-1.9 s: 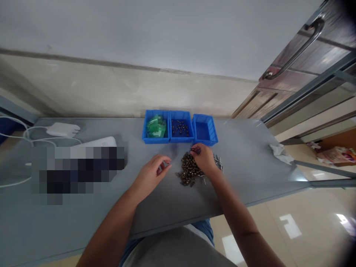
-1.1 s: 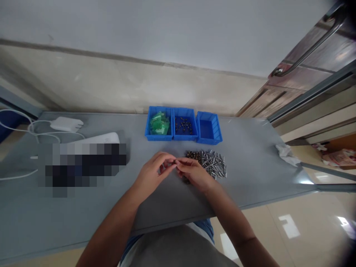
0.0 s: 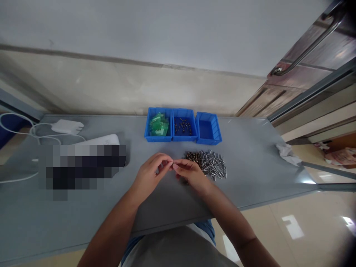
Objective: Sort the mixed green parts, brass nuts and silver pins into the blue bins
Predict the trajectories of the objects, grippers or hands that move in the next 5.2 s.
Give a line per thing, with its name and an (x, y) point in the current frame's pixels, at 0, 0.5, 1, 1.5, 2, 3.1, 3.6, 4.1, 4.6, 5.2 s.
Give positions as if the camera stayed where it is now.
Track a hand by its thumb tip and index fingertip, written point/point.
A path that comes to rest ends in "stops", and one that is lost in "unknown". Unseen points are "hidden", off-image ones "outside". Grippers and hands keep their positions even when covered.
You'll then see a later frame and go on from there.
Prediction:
small brass nut: (172, 163) (203, 124) hidden hidden hidden hidden hidden hidden hidden hidden
small brass nut: hidden hidden hidden hidden (186, 154) (173, 161) (174, 161) (191, 126) hidden hidden
small brass nut: hidden hidden hidden hidden hidden hidden hidden hidden (184, 158) (173, 162)
right hand: (175, 165)/(171, 163) (209, 137)/(212, 128) (189, 156)/(188, 155) (189, 156)/(185, 155) (189, 155)/(186, 153) (177, 162)/(177, 160) (179, 162)/(177, 161) (203, 140)/(203, 134) (186, 160)/(185, 158) (174, 166)/(171, 162)

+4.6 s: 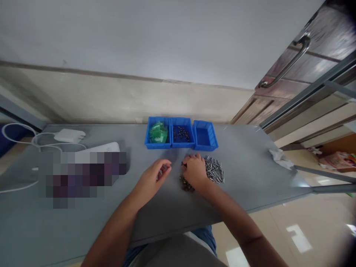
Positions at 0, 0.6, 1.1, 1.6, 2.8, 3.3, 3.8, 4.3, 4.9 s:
small brass nut: (183, 164) (172, 168) (172, 164) (226, 160) hidden hidden hidden hidden hidden
small brass nut: hidden hidden hidden hidden (173, 168) (171, 166) (209, 137) hidden hidden
right hand: (184, 166)/(184, 164) (173, 171)/(170, 167) (175, 168)/(172, 165) (221, 164)/(225, 155) (175, 170)/(170, 168) (174, 168)/(173, 166) (213, 148)/(213, 142) (180, 179)/(180, 178) (180, 172)/(178, 171)

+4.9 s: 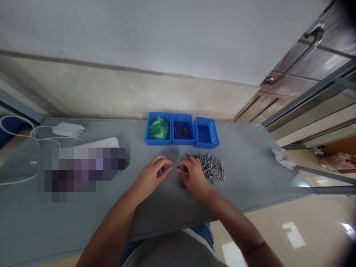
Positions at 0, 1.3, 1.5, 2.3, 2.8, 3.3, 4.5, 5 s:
small brass nut: (178, 168) (217, 134) hidden hidden hidden hidden hidden hidden
right hand: (179, 169)/(177, 168) (217, 145)/(218, 138) (198, 148)/(198, 141) (187, 162)/(187, 161) (189, 162)/(188, 162) (176, 167)/(173, 170) unknown

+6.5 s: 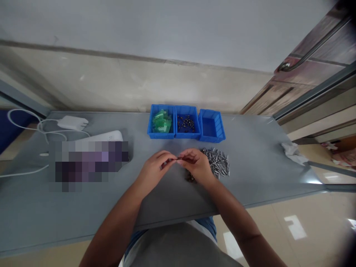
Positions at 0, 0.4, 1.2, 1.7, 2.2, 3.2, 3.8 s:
small brass nut: hidden hidden hidden (187, 158) (180, 158) (177, 159) hidden
right hand: (179, 162)/(181, 156) (178, 161)/(176, 157) (189, 161)/(190, 156) (189, 159)/(187, 158) (185, 158)/(179, 155) (182, 162)/(180, 157) unknown

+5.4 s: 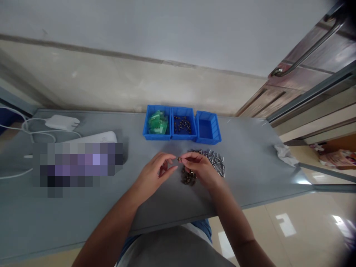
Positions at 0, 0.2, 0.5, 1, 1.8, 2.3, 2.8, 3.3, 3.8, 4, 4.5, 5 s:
small brass nut: (180, 159) (175, 164) (174, 162) (267, 148) hidden hidden hidden hidden hidden hidden hidden hidden
small brass nut: hidden hidden hidden hidden (180, 156) (178, 165) (174, 163) (175, 164) hidden hidden hidden hidden
small brass nut: hidden hidden hidden hidden hidden hidden hidden hidden hidden hidden (183, 153) (176, 165)
right hand: (183, 161)/(181, 158) (179, 166)/(177, 162) (176, 165)/(175, 160) (229, 181)/(247, 163) (183, 156)/(177, 155) (177, 164)/(176, 160) (177, 168)/(177, 164) (180, 165)/(179, 166) (202, 140)/(203, 134) (195, 153)/(195, 151) (185, 155)/(183, 153) (177, 167)/(171, 165)

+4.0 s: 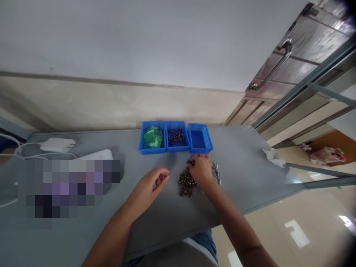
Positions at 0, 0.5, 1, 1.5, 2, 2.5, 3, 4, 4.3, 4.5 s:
small brass nut: hidden (178, 165) (172, 176) (169, 172) (168, 172) (169, 172) hidden hidden hidden hidden
right hand: (190, 164)/(191, 162) (181, 166)/(178, 164) (173, 178)/(168, 177) (172, 176)/(171, 173) (172, 175)/(170, 176) (174, 172)/(173, 173) (189, 149)/(190, 147) (171, 173)/(169, 171) (170, 175)/(168, 175) (170, 173)/(168, 175)

